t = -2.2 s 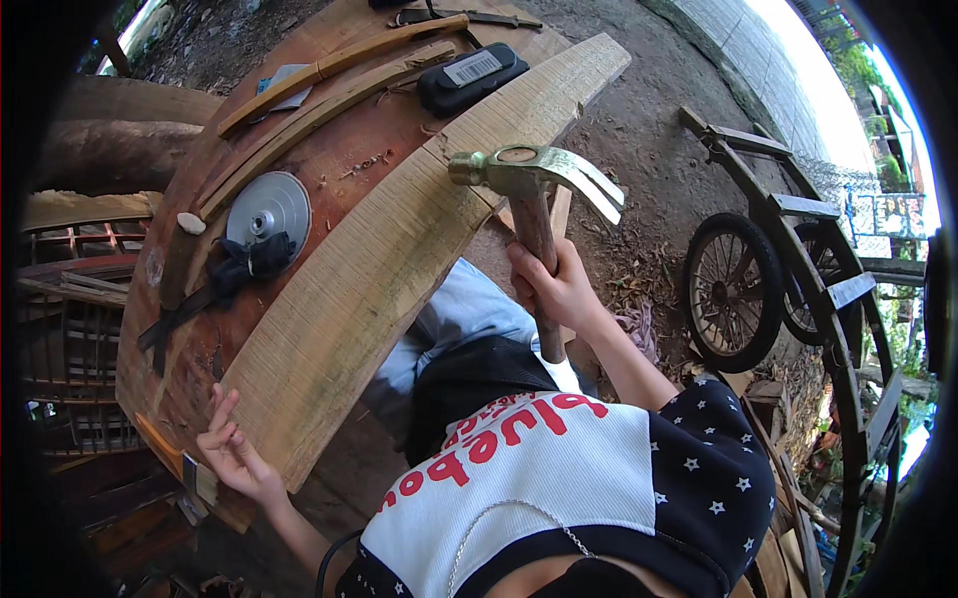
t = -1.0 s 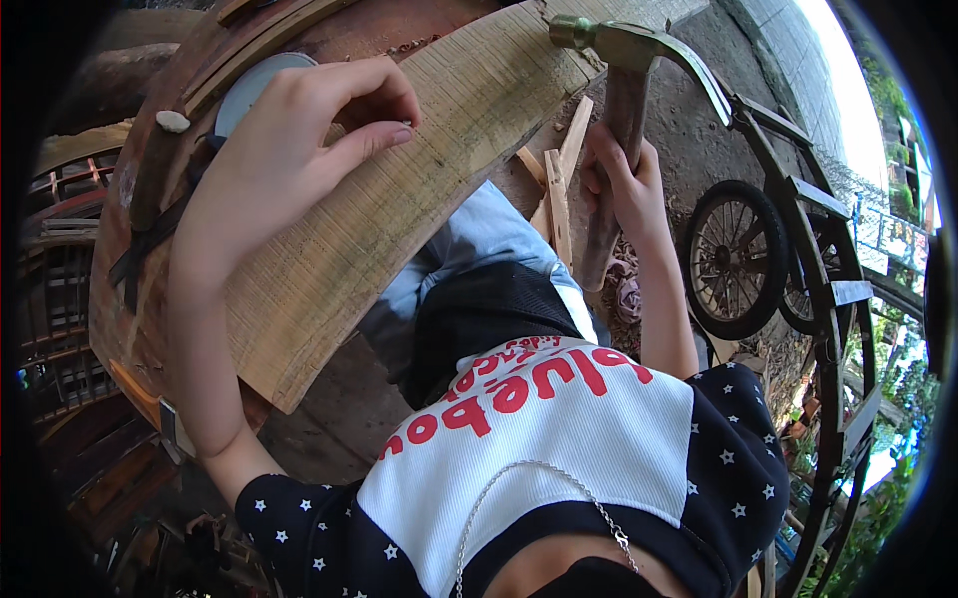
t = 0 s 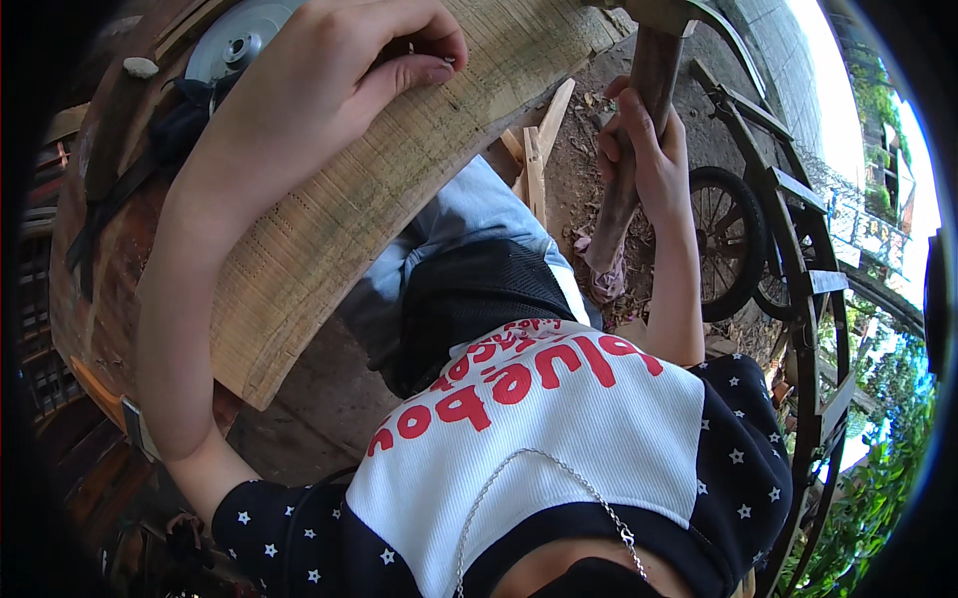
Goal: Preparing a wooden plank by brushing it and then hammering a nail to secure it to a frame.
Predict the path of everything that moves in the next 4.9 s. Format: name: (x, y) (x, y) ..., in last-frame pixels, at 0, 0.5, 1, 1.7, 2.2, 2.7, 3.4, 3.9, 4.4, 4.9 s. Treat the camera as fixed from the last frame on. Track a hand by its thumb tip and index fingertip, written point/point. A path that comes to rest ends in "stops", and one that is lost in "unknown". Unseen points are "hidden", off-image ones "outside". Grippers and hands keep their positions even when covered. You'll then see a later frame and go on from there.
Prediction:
claw hammer with wooden handle: (653, 78) (674, 93) (650, 76) (619, 91) (672, 75) (673, 84) (669, 88) (662, 87) stops
small metal nail: (449, 61) (447, 58) (460, 65) (461, 65) (461, 65) (468, 60) (455, 18) (469, 54) (470, 65) (468, 63)
left hand: (431, 75)/(430, 56) (422, 76)/(420, 57) (434, 78)/(428, 56) (440, 79)/(447, 57) (432, 77)/(444, 54) (441, 70)/(453, 47) (431, 39)/(452, 20) (435, 64)/(469, 48) (430, 69)/(466, 49) (433, 71)/(456, 54)
right hand: (624, 93)/(608, 96) (653, 136)/(646, 88) (636, 142)/(633, 72) (639, 143)/(636, 77) (661, 136)/(662, 67) (662, 145)/(666, 88) (659, 148)/(661, 101) (653, 151)/(656, 107) (649, 142)/(647, 78) (642, 154)/(649, 90)

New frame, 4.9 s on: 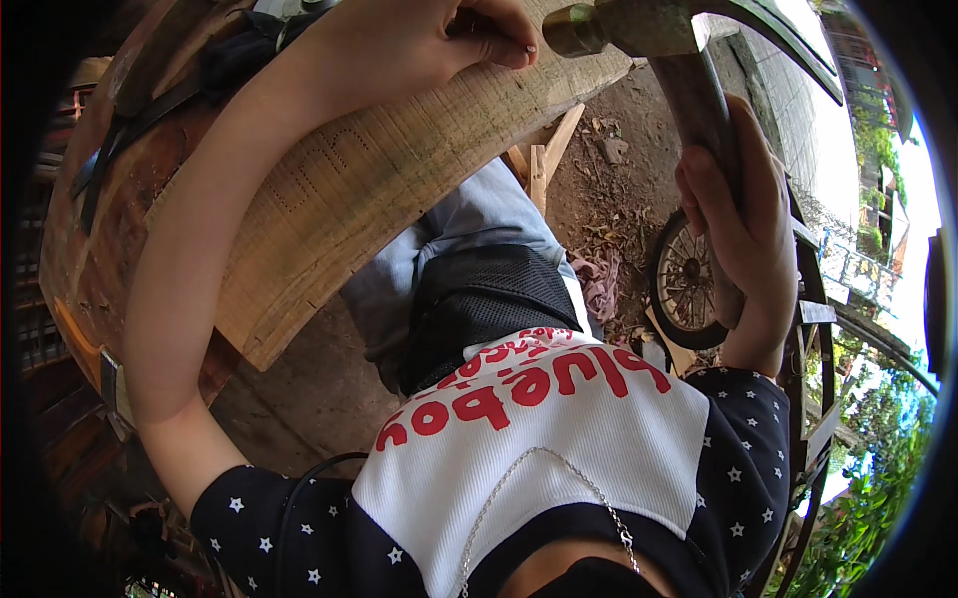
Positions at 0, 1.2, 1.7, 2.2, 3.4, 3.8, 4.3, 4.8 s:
claw hammer with wooden handle: (692, 96) (684, 97) (702, 95) (706, 97) (675, 109) (700, 99) (717, 100) (711, 102)
left hand: (497, 54)/(521, 43) (505, 59)/(525, 46) (518, 57)/(532, 45) (519, 55)/(554, 41) (503, 59)/(538, 43) stops
right hand: (674, 152)/(681, 101) (671, 156)/(679, 102) (682, 154)/(693, 103) (688, 153)/(705, 102) (677, 152)/(682, 80) (682, 159)/(689, 106) (699, 155)/(703, 111) (692, 155)/(699, 114)

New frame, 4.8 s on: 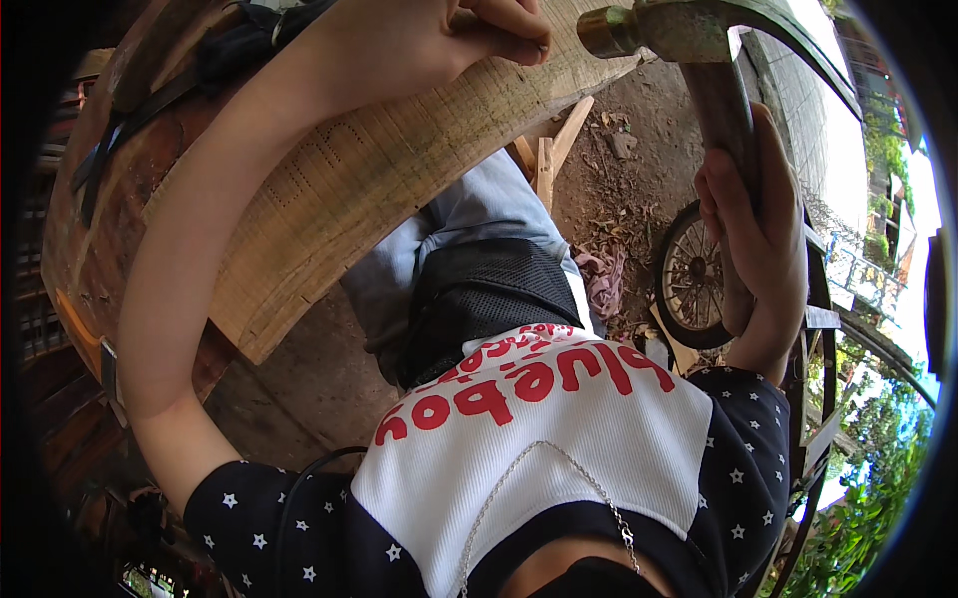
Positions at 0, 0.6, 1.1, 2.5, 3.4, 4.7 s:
claw hammer with wooden handle: (720, 100) (718, 96) (697, 115) (713, 102) (694, 112) (719, 98)
small metal nail: (543, 51) (541, 52) hidden (544, 56) hidden (545, 6)
left hand: (504, 52)/(544, 39) (519, 56)/(548, 47) (515, 53)/(548, 40) (516, 54)/(543, 44) (507, 58)/(535, 46) (524, 6)/outside
right hand: (699, 155)/(707, 112) (694, 155)/(709, 100) (692, 164)/(699, 67) (695, 162)/(704, 109) (695, 170)/(708, 80) (705, 150)/(714, 109)

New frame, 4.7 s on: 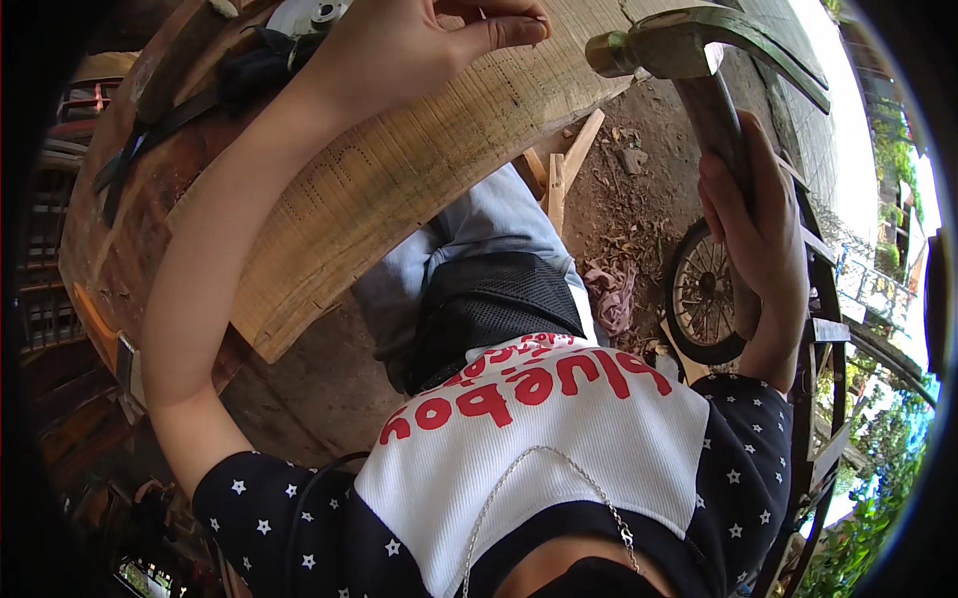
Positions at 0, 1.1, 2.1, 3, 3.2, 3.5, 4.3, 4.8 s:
claw hammer with wooden handle: (709, 111) (684, 92) (673, 87) (693, 87) (693, 88) (690, 87) (676, 82) (679, 82)
small metal nail: (539, 30) (530, 48) (524, 55) (529, 36) (528, 44) (528, 45) hidden hidden
left hand: (519, 31)/(532, 22) (509, 54)/(534, 37) (498, 56)/(525, 39) (516, 42)/(536, 32) (508, 51)/(535, 35) (503, 55)/(529, 36) stops
right hand: (697, 163)/(706, 122) (670, 147)/(675, 94) (669, 137)/(674, 65) (683, 142)/(686, 101) (681, 142)/(686, 103) (679, 140)/(683, 97) (666, 131)/(675, 58) (669, 135)/(676, 60)

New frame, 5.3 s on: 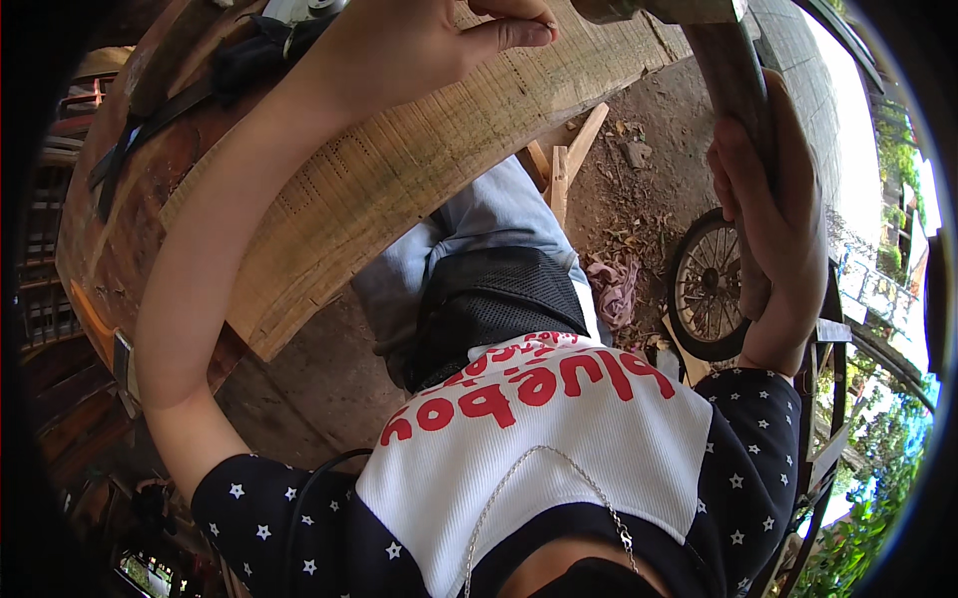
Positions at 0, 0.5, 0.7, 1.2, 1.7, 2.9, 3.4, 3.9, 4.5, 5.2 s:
claw hammer with wooden handle: (729, 69) (711, 79) (681, 91) (679, 89) (713, 79) (686, 86) (681, 83) (709, 81) (708, 83) (715, 79)
left hand: (533, 35)/(560, 20) (517, 46)/(544, 29) (516, 44)/(548, 28) (510, 44)/(544, 29) (519, 36)/(550, 19) (514, 45)/(546, 28) (510, 44)/(545, 28) (526, 41)/(549, 25) (522, 44)/(546, 29) (517, 44)/(544, 32)
right hand: (717, 125)/(731, 62) (690, 134)/(698, 86) (675, 144)/(685, 92) (679, 139)/(687, 66) (695, 135)/(705, 80) (684, 134)/(696, 63) (680, 135)/(692, 55) (692, 135)/(702, 90) (690, 136)/(699, 89) (696, 132)/(708, 58)

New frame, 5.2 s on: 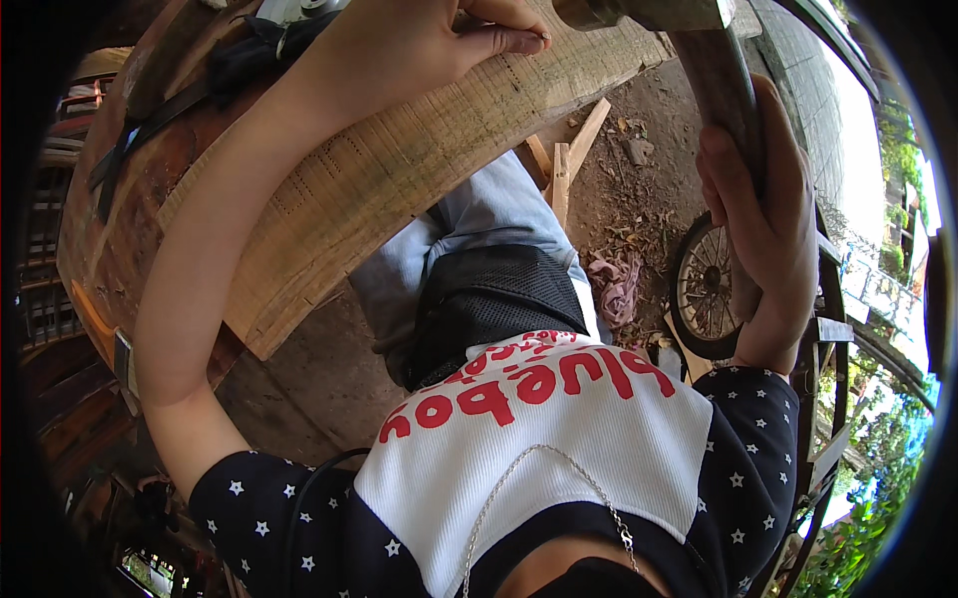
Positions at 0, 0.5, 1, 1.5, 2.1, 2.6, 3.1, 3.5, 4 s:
claw hammer with wooden handle: (717, 76) (688, 89) (683, 93) (662, 95) (664, 101) (658, 112) stops
small metal nail: (543, 40) (538, 32) (532, 24) (526, 16) (545, 12) (560, 9) (531, 20) (534, 26) (536, 30)
left hand: (513, 41)/(540, 29) (503, 42)/(531, 28) (510, 44)/(547, 27) (503, 27)/(532, 13) outside (565, 21)/(551, 12) (506, 35)/(513, 23) (510, 41)/(521, 32) (517, 44)/(529, 31)
right hand: (697, 131)/(709, 55) (676, 137)/(689, 63) (674, 139)/(686, 66) (651, 125)/(658, 97) (672, 117)/(633, 107) (662, 132)/(620, 116) stops

